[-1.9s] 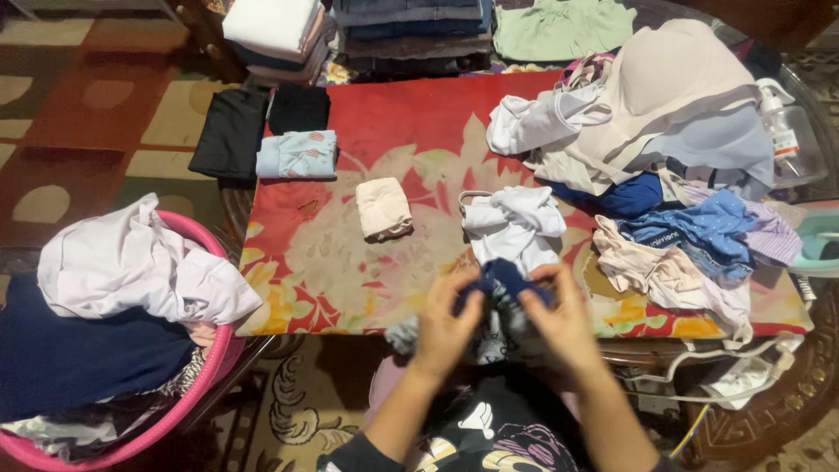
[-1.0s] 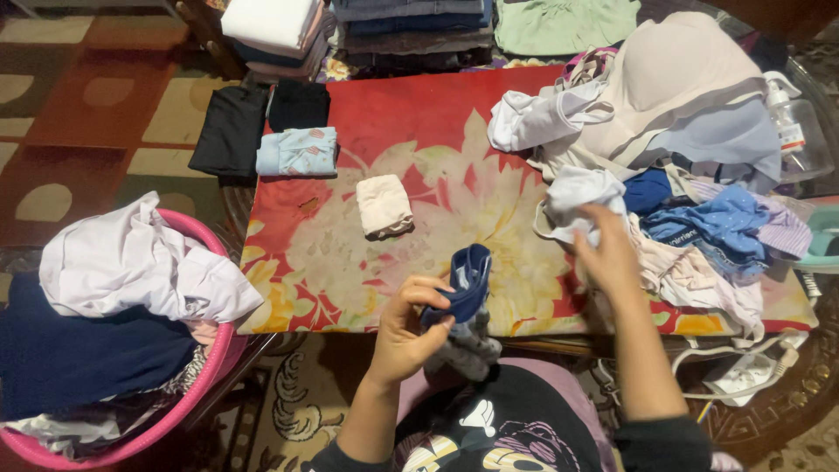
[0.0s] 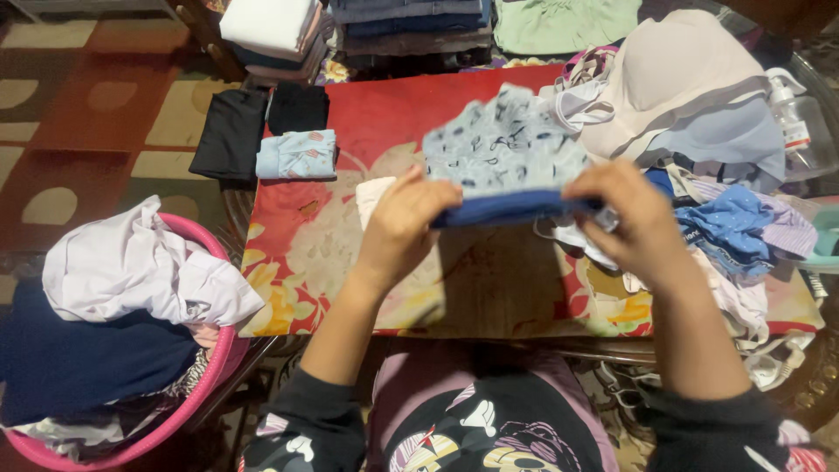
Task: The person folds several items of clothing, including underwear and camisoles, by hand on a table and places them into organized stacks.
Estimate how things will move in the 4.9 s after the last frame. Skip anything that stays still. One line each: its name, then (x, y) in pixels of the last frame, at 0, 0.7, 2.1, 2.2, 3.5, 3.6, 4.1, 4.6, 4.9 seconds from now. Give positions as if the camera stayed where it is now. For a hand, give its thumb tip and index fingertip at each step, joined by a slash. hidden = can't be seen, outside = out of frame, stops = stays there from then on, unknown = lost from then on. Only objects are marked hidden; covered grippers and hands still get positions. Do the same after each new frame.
gray patterned underwear with navy waistband: (506, 157) (486, 252) (493, 252) (490, 251) (503, 244) (499, 251) (431, 291) (344, 220) (285, 140)
left hand: (433, 215)/(446, 194) (457, 298)/(473, 281) (444, 248)/(429, 241) (442, 278)/(425, 255) (500, 276)/(487, 228) (492, 295)/(479, 236) (420, 270)/(425, 262) (307, 212)/(306, 200) (263, 142)/(228, 135)
right hand: (581, 214)/(574, 191) (522, 308)/(503, 280) (532, 244)/(550, 224) (515, 275)/(526, 241) (506, 272)/(506, 233) (502, 285)/(504, 238) (440, 345)/(422, 290) (357, 210)/(363, 184) (300, 122)/(310, 97)

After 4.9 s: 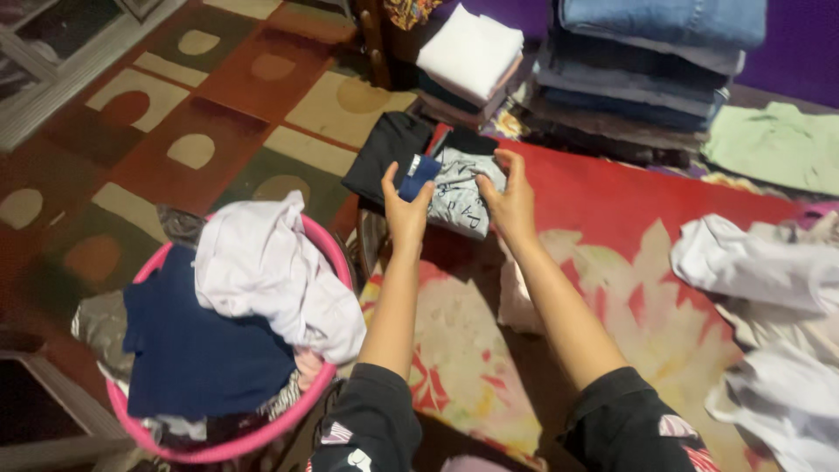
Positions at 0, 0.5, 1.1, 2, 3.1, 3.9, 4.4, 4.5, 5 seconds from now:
white camisole: (787, 413) (787, 413) (787, 413) (774, 411) (644, 431) (654, 453) (650, 450) (649, 449) (659, 431)
left hand: (431, 185)/(398, 167) (431, 184)/(411, 174) (546, 300)/(501, 259) (711, 454)/(680, 382) (591, 407)/(567, 392) (605, 452)/(618, 427) (570, 403)/(575, 402) (566, 403)/(572, 399) (578, 392)/(564, 376)
right hand: (480, 180)/(500, 157) (468, 184)/(476, 167) (589, 291)/(611, 267) (781, 422)/(790, 412) (759, 460)/(755, 455) (795, 455)/(801, 454) (778, 423)/(779, 411) (787, 426)/(783, 417) outside

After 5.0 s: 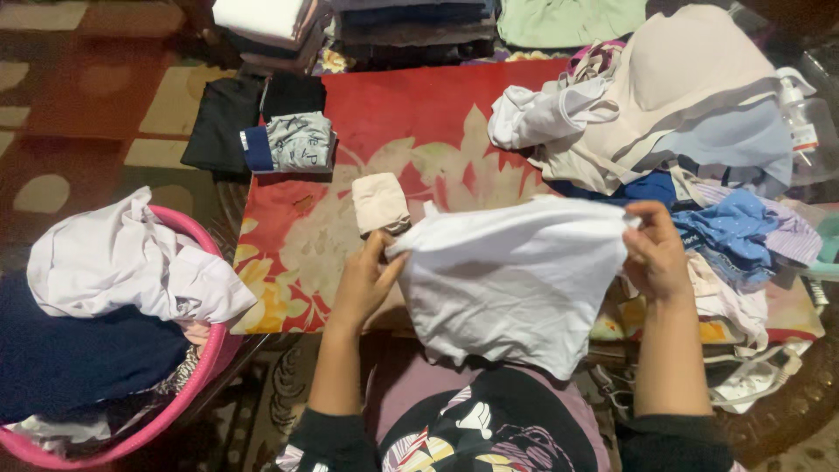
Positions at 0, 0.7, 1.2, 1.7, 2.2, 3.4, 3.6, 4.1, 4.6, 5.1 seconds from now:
white camisole: (509, 278) (509, 151) (496, 253) (493, 254) (499, 247) (518, 262) (521, 285) (523, 265) (522, 287) (522, 330)
left hand: (404, 259)/(391, 250) (371, 120)/(355, 98) (411, 298)/(404, 275) (452, 245)/(440, 225) (437, 216)/(436, 206) (394, 268)/(391, 263) (380, 256)/(379, 253) (378, 249)/(372, 232) (374, 290)/(368, 281) (498, 309)/(512, 303)
right hand: (627, 236)/(634, 217) (685, 122)/(707, 89) (595, 312)/(592, 287) (556, 237)/(558, 220) (565, 206)/(555, 192) (647, 255)/(667, 244) (683, 240)/(689, 234) (687, 257)/(691, 249) (668, 315)/(676, 306) (545, 297)/(525, 287)

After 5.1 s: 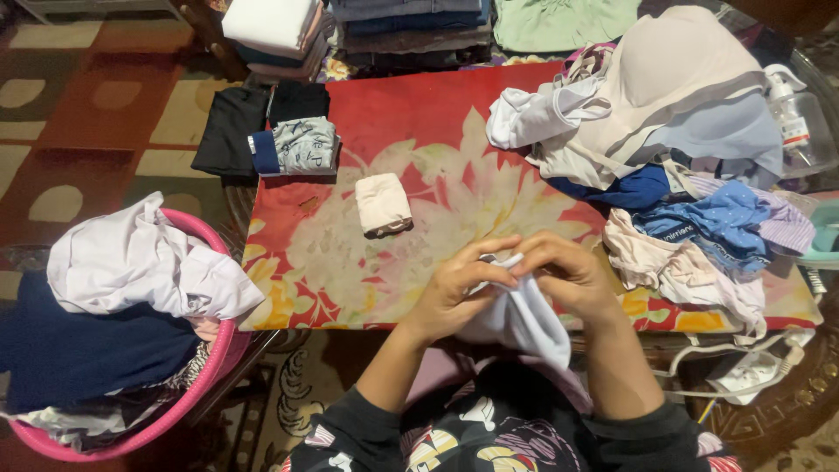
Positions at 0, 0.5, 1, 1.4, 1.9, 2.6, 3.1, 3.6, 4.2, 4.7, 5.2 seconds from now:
white camisole: (519, 312) (488, 278) (487, 295) (502, 260) (496, 254) (498, 234) (496, 232) (380, 238) (282, 216) stops
white camisole: (543, 113) (543, 113) (543, 113) (543, 113) (543, 113) (543, 113) (543, 113) (543, 113) (543, 113) (544, 107) (479, 297)
left hand: (495, 293)/(508, 285) (462, 267)/(464, 254) (428, 281)/(427, 269) (463, 233)/(462, 205) (451, 320)/(459, 311) (467, 273)/(481, 253) (478, 233)/(449, 223) (367, 251)/(360, 240) (283, 245)/(257, 254) (399, 279)/(367, 259) (434, 257)/(419, 241)
right hand: (541, 284)/(522, 273) (531, 326)/(533, 294) (572, 319)/(577, 306) (578, 234)/(570, 207) (555, 323)/(536, 309) (535, 259)/(529, 243) (523, 224)/(540, 213) (500, 257)/(506, 245) (492, 258)/(495, 242) (547, 141)/(546, 126) (479, 364)/(467, 358)

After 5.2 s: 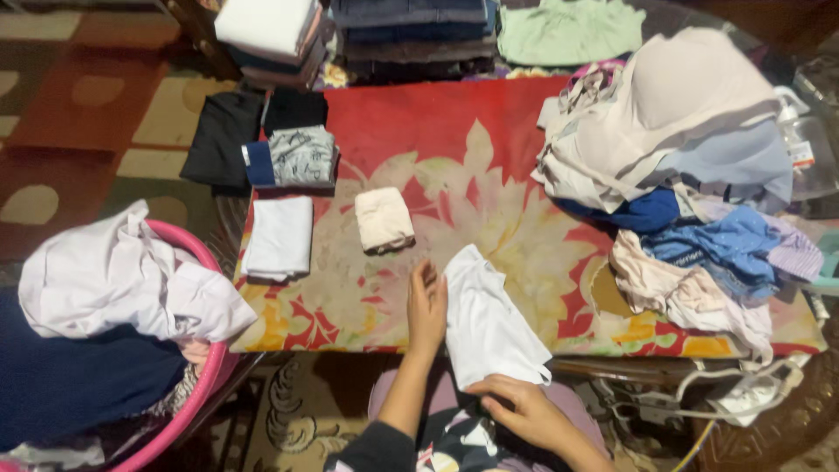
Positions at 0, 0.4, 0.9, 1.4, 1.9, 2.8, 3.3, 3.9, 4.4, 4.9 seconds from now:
white camisole: (490, 324) (489, 327) (543, 312) (521, 236) (504, 280) (520, 291) (533, 300) (521, 226) (509, 266) (558, 330)
left hand: (443, 279)/(428, 260) (473, 305)/(465, 299) (456, 309)/(452, 297) (405, 291)/(419, 282) (423, 317)/(410, 307) (406, 305)/(397, 289) (395, 292)/(389, 270) (396, 271)/(407, 255) (413, 312)/(419, 297) (521, 306)/(534, 294)
right hand: (489, 395)/(476, 387) (493, 296)/(500, 266) (661, 231)/(649, 230) (652, 265)/(641, 263) (583, 308)/(591, 300) (634, 327)/(644, 313) (681, 298)/(684, 259) (657, 281)/(651, 267) (618, 319)/(612, 306) (547, 302)/(562, 275)

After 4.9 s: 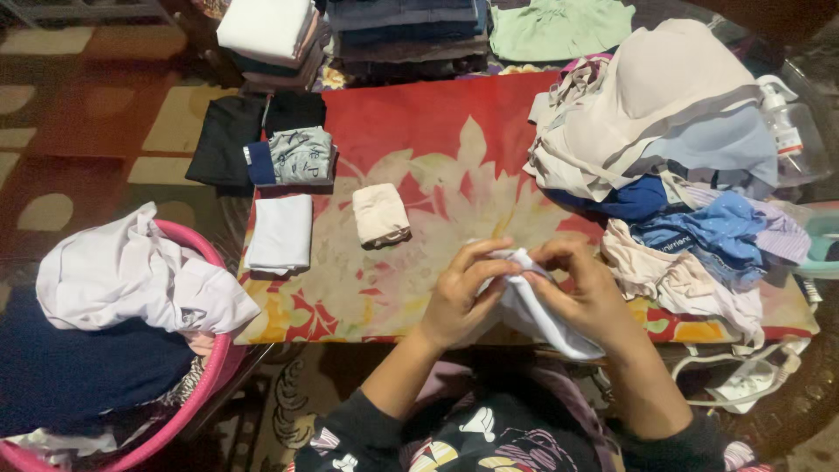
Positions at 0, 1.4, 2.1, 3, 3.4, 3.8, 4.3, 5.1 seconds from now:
white camisole: (537, 304) (506, 251) (501, 254) (511, 263) (330, 231) (280, 233) (278, 224) (278, 224)
left hand: (501, 282)/(511, 268) (464, 315)/(479, 304) (478, 278)/(476, 263) (498, 267)/(480, 256) (325, 253)/(279, 242) (279, 246)/(231, 255) (280, 240)/(222, 260) (454, 277)/(427, 245)
right hand: (528, 280)/(540, 253) (564, 306)/(551, 295) (534, 286)/(529, 267) (530, 244)/(545, 235) (488, 277)/(488, 267) (463, 292)/(462, 278) (464, 284)/(463, 274) (604, 274)/(616, 257)

